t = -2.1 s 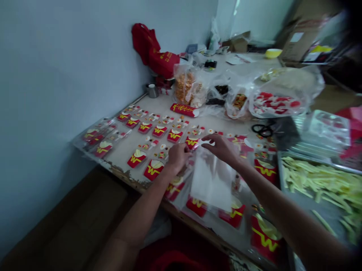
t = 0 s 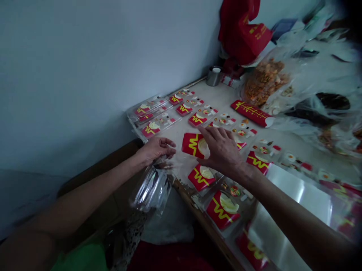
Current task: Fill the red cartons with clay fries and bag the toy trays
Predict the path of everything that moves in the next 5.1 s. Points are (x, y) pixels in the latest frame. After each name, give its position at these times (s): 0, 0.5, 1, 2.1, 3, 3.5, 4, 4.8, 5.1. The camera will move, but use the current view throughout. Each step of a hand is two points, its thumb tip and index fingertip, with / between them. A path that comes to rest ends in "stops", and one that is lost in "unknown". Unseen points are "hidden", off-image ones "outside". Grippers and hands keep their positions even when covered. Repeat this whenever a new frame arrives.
toy tray with red fries carton: (203, 147) (214, 158) (214, 171) (230, 178) (235, 183) (236, 180) (235, 181) (236, 181) (250, 191)
clear plastic bag: (153, 184) (148, 190) (173, 176) (235, 184) (243, 190) (243, 187) (242, 187) (240, 186) (256, 198)
left hand: (178, 155)/(176, 148) (182, 162)/(181, 157) (188, 163)/(189, 155) (219, 175)/(219, 165) (219, 172)/(217, 170) (221, 169)/(220, 159) (218, 172)/(219, 160) (217, 162)/(216, 162) (238, 165)/(234, 167)
right hand: (200, 159)/(197, 129) (209, 170)/(206, 141) (214, 181)/(204, 153) (235, 204)/(251, 184) (230, 205)/(249, 187) (233, 205)/(249, 189) (233, 203)/(249, 187) (233, 204)/(249, 187) (230, 201)/(247, 184)

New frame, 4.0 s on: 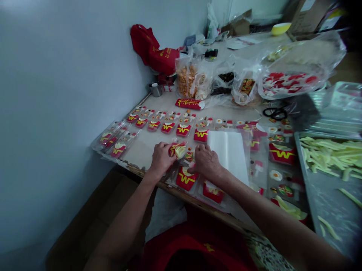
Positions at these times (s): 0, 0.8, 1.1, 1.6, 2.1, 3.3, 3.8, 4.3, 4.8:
toy tray with red fries carton: (181, 153) (181, 152) (183, 153) (179, 152) (179, 152) (175, 149) (153, 151) (133, 145) (118, 142)
clear plastic bag: (181, 154) (181, 153) (183, 154) (179, 153) (179, 152) (175, 150) (154, 152) (134, 146) (118, 142)
left hand: (174, 154)/(172, 146) (171, 148)/(172, 149) (176, 142)/(177, 144) (172, 157)/(171, 149) (172, 151)/(174, 147) (170, 148)/(171, 148) (171, 153)/(174, 154) (136, 154)/(134, 134) (214, 148)/(200, 144)
right hand: (190, 170)/(196, 153) (190, 170)/(196, 153) (184, 168)/(190, 152) (187, 169)/(194, 152) (188, 168)/(195, 152) (173, 158)/(181, 147) (167, 155)/(172, 159) (157, 130)/(162, 134) (235, 126)/(236, 129)

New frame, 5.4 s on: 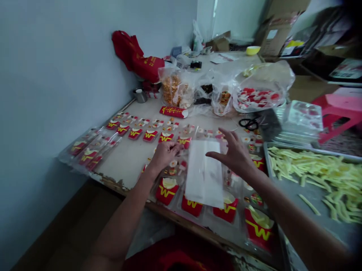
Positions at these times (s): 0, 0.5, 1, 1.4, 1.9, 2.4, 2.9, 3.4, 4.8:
toy tray with red fries carton: (148, 166) (148, 166) (144, 168) (139, 154) (150, 151) (155, 155) (156, 167) (153, 166) (154, 165)
clear plastic bag: (180, 167) (116, 198) (118, 197) (102, 218) (115, 204) (113, 208) (131, 187) (141, 176) (156, 166)
left hand: (182, 146)/(182, 149) (118, 161)/(119, 163) (108, 170)/(112, 173) (107, 173)/(103, 175) (124, 177)/(118, 178) (130, 177)/(126, 175) (133, 170)/(134, 164) (141, 161)/(145, 153) (153, 171)/(156, 172)
right hand: (207, 153)/(215, 131) (145, 163)/(137, 154) (153, 175)/(133, 163) (142, 166)/(127, 145) (150, 160)/(141, 137) (155, 163)/(148, 142) (157, 177)/(146, 158) (150, 177)/(142, 154) (162, 181)/(166, 157)

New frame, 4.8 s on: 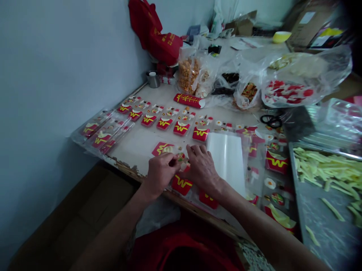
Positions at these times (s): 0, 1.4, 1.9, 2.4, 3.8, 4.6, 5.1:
toy tray with red fries carton: (171, 154) hidden (88, 124) stops
toy tray with red fries carton: (183, 181) (183, 181) (183, 181) (183, 181) (183, 181) (184, 172) (181, 171)
stack of clear plastic bags: (225, 163) (225, 163) (225, 163) (235, 169) (143, 164) (145, 162) (145, 162)
clear plastic bag: (172, 155) hidden (88, 124) stops
clear plastic bag: hidden hidden hidden hidden hidden (139, 154) (131, 146)
right hand: (181, 171)/(186, 147) (163, 130)/(166, 130) (252, 161)/(262, 166) (251, 161)/(257, 159) (158, 159)/(164, 151) (196, 179)/(178, 165) (189, 180)/(171, 164)

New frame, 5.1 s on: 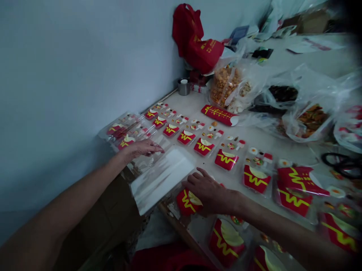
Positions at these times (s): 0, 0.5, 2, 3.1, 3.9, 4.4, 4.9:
toy tray with red fries carton: (194, 199) (226, 163) (259, 170) (217, 188) (189, 171) stops
clear plastic bag: (148, 158) (152, 159) (192, 198) (191, 197) (187, 173) (189, 173) (191, 175)
left hand: (163, 152)/(161, 153) (177, 150)/(169, 149) (216, 182)/(205, 173) (200, 186)/(212, 171) (178, 170)/(180, 166) (182, 166)/(181, 166) (185, 169)/(187, 171)
right hand: (201, 215)/(184, 188) (220, 178)/(221, 142) (248, 181)/(257, 147) (216, 204)/(210, 169) (197, 196)/(203, 166) (200, 195)/(205, 171) unknown

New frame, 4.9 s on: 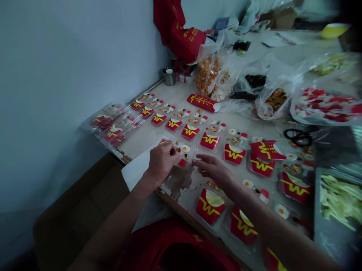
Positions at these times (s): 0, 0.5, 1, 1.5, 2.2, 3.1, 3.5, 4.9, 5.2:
toy tray with red fries carton: (176, 153) (161, 151) (158, 153) (163, 156) (159, 156) (136, 134) (114, 122) (113, 127) (113, 127)
toy tray with red fries carton: (176, 120) (176, 120) (176, 120) (176, 120) (176, 120) (176, 120) (176, 120) (174, 120) (170, 114)
clear plastic bag: (178, 154) (163, 152) (161, 154) (164, 157) (160, 157) (136, 135) (116, 123) (113, 127) (113, 127)
left hand: (172, 149)/(174, 151) (176, 162)/(173, 144) (160, 166)/(166, 143) (162, 170)/(172, 147) (160, 168)/(169, 144) (140, 147)/(142, 124) (123, 123)/(124, 116) unknown

